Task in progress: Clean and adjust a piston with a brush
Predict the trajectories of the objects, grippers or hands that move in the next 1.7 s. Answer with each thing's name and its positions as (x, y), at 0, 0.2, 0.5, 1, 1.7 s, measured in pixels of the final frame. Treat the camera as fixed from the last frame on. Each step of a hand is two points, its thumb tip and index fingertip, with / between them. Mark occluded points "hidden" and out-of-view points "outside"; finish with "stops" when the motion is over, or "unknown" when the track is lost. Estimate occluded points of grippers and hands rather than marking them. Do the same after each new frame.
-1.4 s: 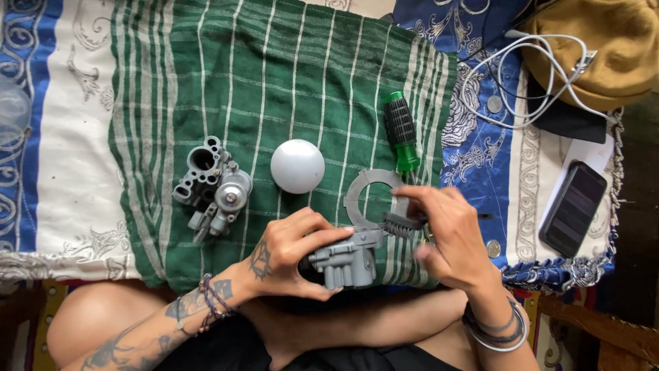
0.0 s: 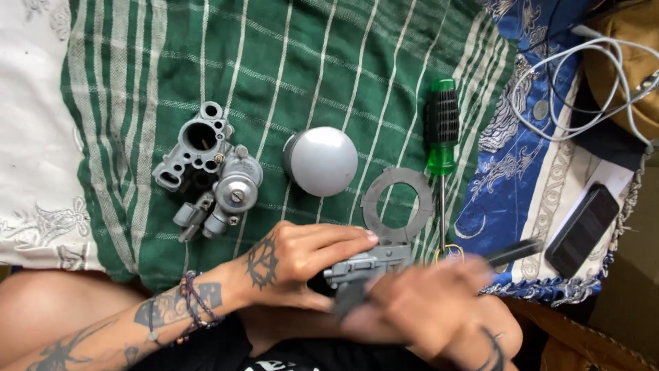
black cleaning brush: (438, 274) (428, 285) (430, 289) (448, 271) (437, 272)
right hand: (348, 319)/(377, 284) (446, 303)/(465, 287) (352, 337)/(399, 301) (354, 318)/(391, 265) (330, 325)/(374, 286)

